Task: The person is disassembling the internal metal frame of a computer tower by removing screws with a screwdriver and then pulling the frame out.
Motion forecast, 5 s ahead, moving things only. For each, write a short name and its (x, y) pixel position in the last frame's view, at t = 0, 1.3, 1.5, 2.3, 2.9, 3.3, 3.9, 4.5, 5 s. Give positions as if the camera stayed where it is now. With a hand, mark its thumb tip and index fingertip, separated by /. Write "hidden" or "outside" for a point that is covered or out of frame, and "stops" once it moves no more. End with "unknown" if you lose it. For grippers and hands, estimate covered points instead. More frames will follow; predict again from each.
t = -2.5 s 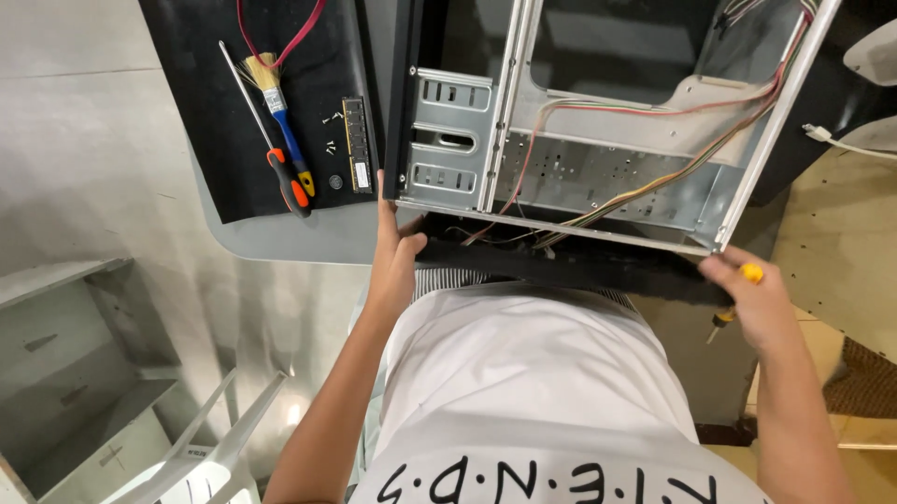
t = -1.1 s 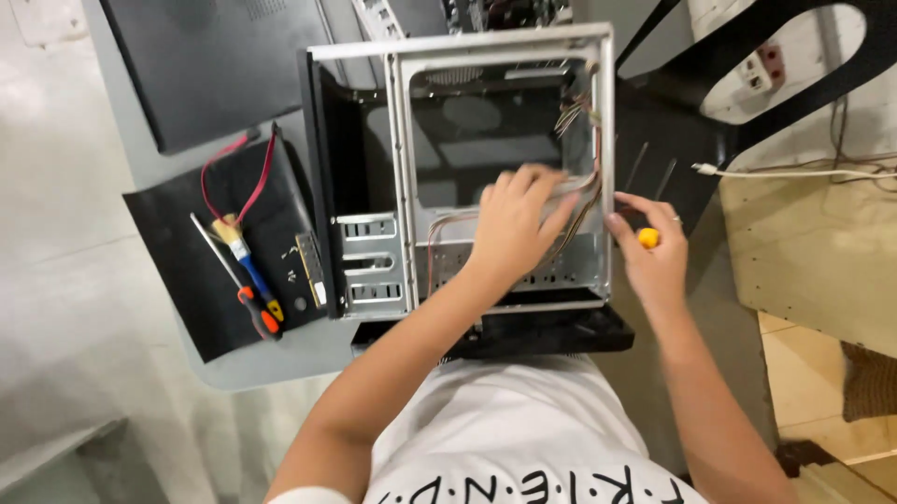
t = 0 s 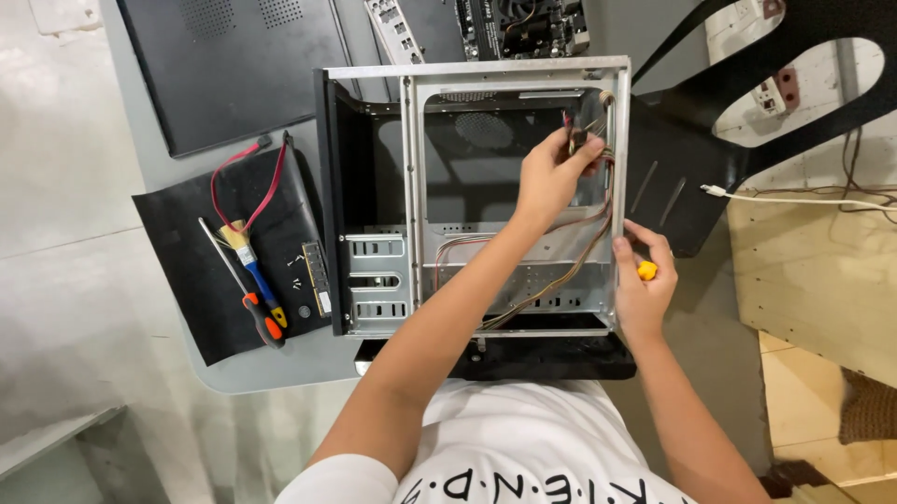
yellow-handled screwdriver: (646, 270) (642, 271) (643, 269) (640, 260) (576, 353) (498, 391) (567, 266) (569, 243) (591, 237)
multicolored ribbon cable bundle: (596, 238) (589, 222) (597, 226) (599, 221) (511, 333) (466, 374) (550, 353) (503, 267) (531, 247)
thin yellow cable: (543, 270) (543, 270) (543, 270) (543, 270) (543, 270) (543, 270) (543, 270) (575, 200) (582, 208)
left hand: (601, 145)/(594, 145) (572, 107)/(556, 109) (597, 107)/(588, 97) (589, 88)/(590, 77) (453, 246)/(511, 269) (467, 392)/(475, 358) (531, 303)/(525, 287) (508, 201)/(512, 191) (566, 91)/(571, 94)
right hand: (620, 238)/(629, 223) (613, 239)/(621, 221) (612, 236)/(619, 221) (612, 230)/(620, 211) (528, 356)/(519, 328) (470, 405)/(473, 372) (546, 271)/(566, 278) (543, 237)/(556, 225) (564, 222)/(563, 252)

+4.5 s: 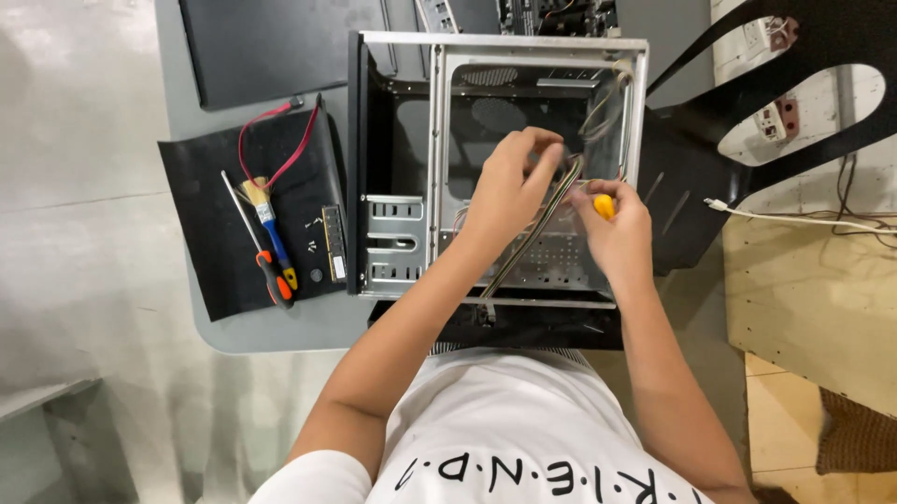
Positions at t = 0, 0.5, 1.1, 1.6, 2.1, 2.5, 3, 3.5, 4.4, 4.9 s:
open metal computer case: (495, 168) (495, 168) (508, 162) (500, 161) (496, 179) (496, 179) (496, 179) (496, 179) (504, 186) (506, 185)
yellow-handled screwdriver: (604, 207) (626, 203) (646, 207) (633, 196) (621, 110) (632, 93) (608, 259) (650, 296) (651, 209) (649, 223)
multicolored ribbon cable bundle: (540, 224) (569, 217) stops
thin yellow cable: (621, 157) (627, 167) (641, 163) (640, 128) (598, 135) (591, 144) (560, 214) (546, 317) (561, 270) (561, 270)
red and white cable: (577, 208) (577, 208) (577, 208) (577, 208) (577, 208) (577, 208) (577, 208) (577, 208) (577, 208) (596, 217)
left hand: (559, 151)/(560, 146) (613, 64)/(618, 66) (642, 48)/(633, 49) (636, 27)/(637, 36) (620, 5)/(619, 16) outside/(600, 11) (593, 48)/(589, 82) (643, 98)/(629, 102) (637, 89)/(647, 98) (633, 81)/(650, 90)
right hand: (580, 199)/(592, 191) (602, 186)/(597, 217) (623, 193)/(610, 220) (620, 175)/(618, 186) (619, 101)/(626, 99) (622, 88)/(617, 95) (573, 248)/(567, 238) (613, 277)/(614, 264) (635, 180)/(651, 182) (634, 190)/(649, 204)

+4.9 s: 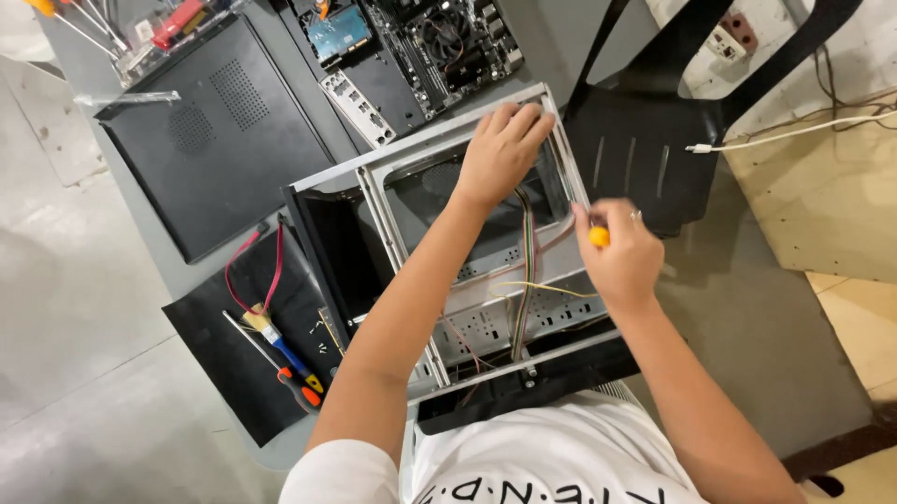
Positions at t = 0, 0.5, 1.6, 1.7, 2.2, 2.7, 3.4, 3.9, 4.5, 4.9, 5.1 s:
open metal computer case: (455, 245) (451, 241) (449, 240) (449, 242) (454, 245) (459, 254) (474, 261) stops
yellow-handled screwdriver: (600, 237) (576, 230) (577, 211) (575, 208) (592, 218) (602, 226) (615, 241) (609, 253) (619, 251) stops
red and white cable: (555, 239) (542, 244) (543, 244) (543, 243) (560, 255) (561, 259) (572, 271) (571, 277) stops
left hand: (527, 116)/(544, 120) (513, 110)/(540, 110) (523, 114)/(519, 112) (526, 111)/(523, 110) (539, 149)/(525, 125) (535, 176)/(527, 159) (550, 121)/(537, 121) (546, 131)/(543, 132) (565, 136)/(553, 134) (565, 143)/(565, 142) (558, 145)/(563, 148)
right hand: (574, 211)/(593, 218) (562, 219)/(573, 217) (568, 203)/(580, 216) (568, 204)/(580, 213) (576, 222)/(597, 241) (582, 226)/(593, 232) (591, 246)/(617, 261) (595, 259)/(617, 267) (602, 260)/(617, 271) (596, 261)/(601, 266) (596, 261)/(604, 268)

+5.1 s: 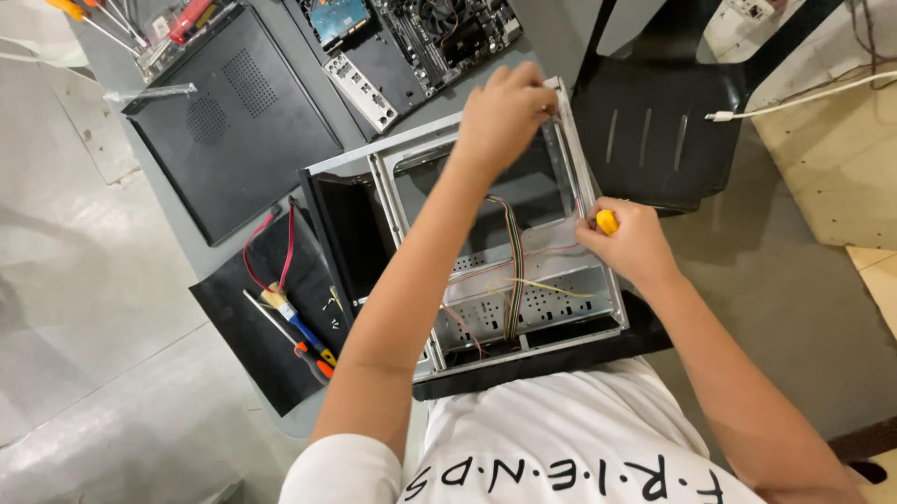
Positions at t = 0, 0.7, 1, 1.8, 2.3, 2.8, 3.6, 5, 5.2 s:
yellow-handled screwdriver: (605, 221) (581, 203) (571, 220) (582, 201) (582, 198) (566, 198) (517, 157) (522, 135) (567, 173)
red and white cable: (568, 248) (551, 233) (546, 231) (545, 225) (536, 218) (530, 220) (507, 222) (500, 205) (518, 173)
left hand: (543, 113)/(548, 115) (520, 93)/(527, 100) (533, 108)/(535, 115) (510, 88)/(512, 94) (488, 81)/(493, 89) (496, 88)/(495, 90) (497, 82)/(485, 91) (466, 70)/(463, 66) (469, 116)/(456, 118)
right hand: (584, 229)/(592, 235) (570, 198)/(588, 205) (569, 213)/(574, 197) (574, 207)/(594, 205) (569, 199)/(578, 193) (545, 184)/(551, 185) (519, 154)/(521, 144) (501, 123)/(512, 118) (523, 173)/(531, 165)

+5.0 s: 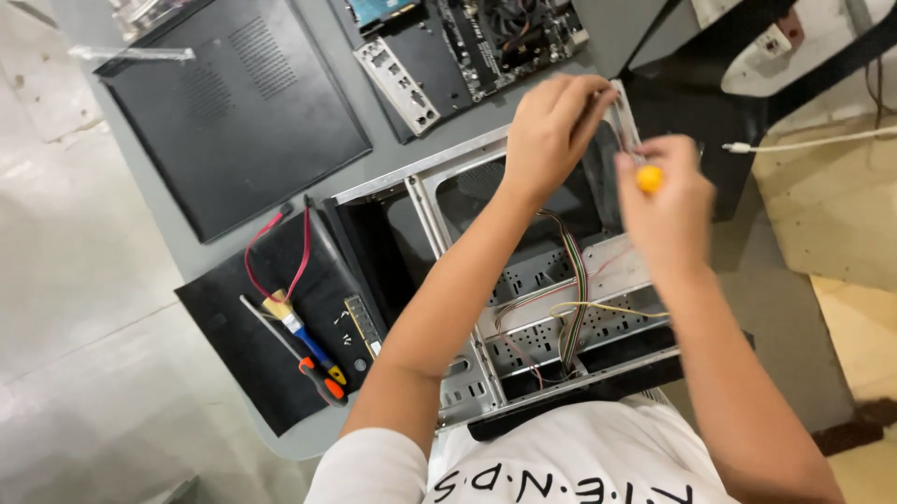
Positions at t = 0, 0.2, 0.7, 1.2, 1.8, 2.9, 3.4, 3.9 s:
open metal computer case: (507, 255) (524, 262) stops
yellow-handled screwdriver: (649, 178) (712, 233) (858, 388) (752, 384) (629, 292) (625, 291) (651, 306) (803, 482)
red and white cable: (617, 255) (659, 228) (717, 331) (659, 321) (615, 318) (593, 318) (620, 332) (681, 478)
left hand: (607, 100)/(601, 93) (618, 159)/(598, 158) (564, 280)/(551, 292) (513, 345)/(501, 343) (511, 348)/(510, 346) (506, 344)/(500, 348) (510, 347)/(504, 351) (557, 428)/(576, 388)
right hand: (624, 161)/(639, 158) (655, 225)/(661, 215) (778, 354)/(758, 345) (711, 420)/(691, 403) (622, 309)/(649, 319) (588, 310)/(623, 330) (609, 325)/(653, 347) outside/(701, 490)

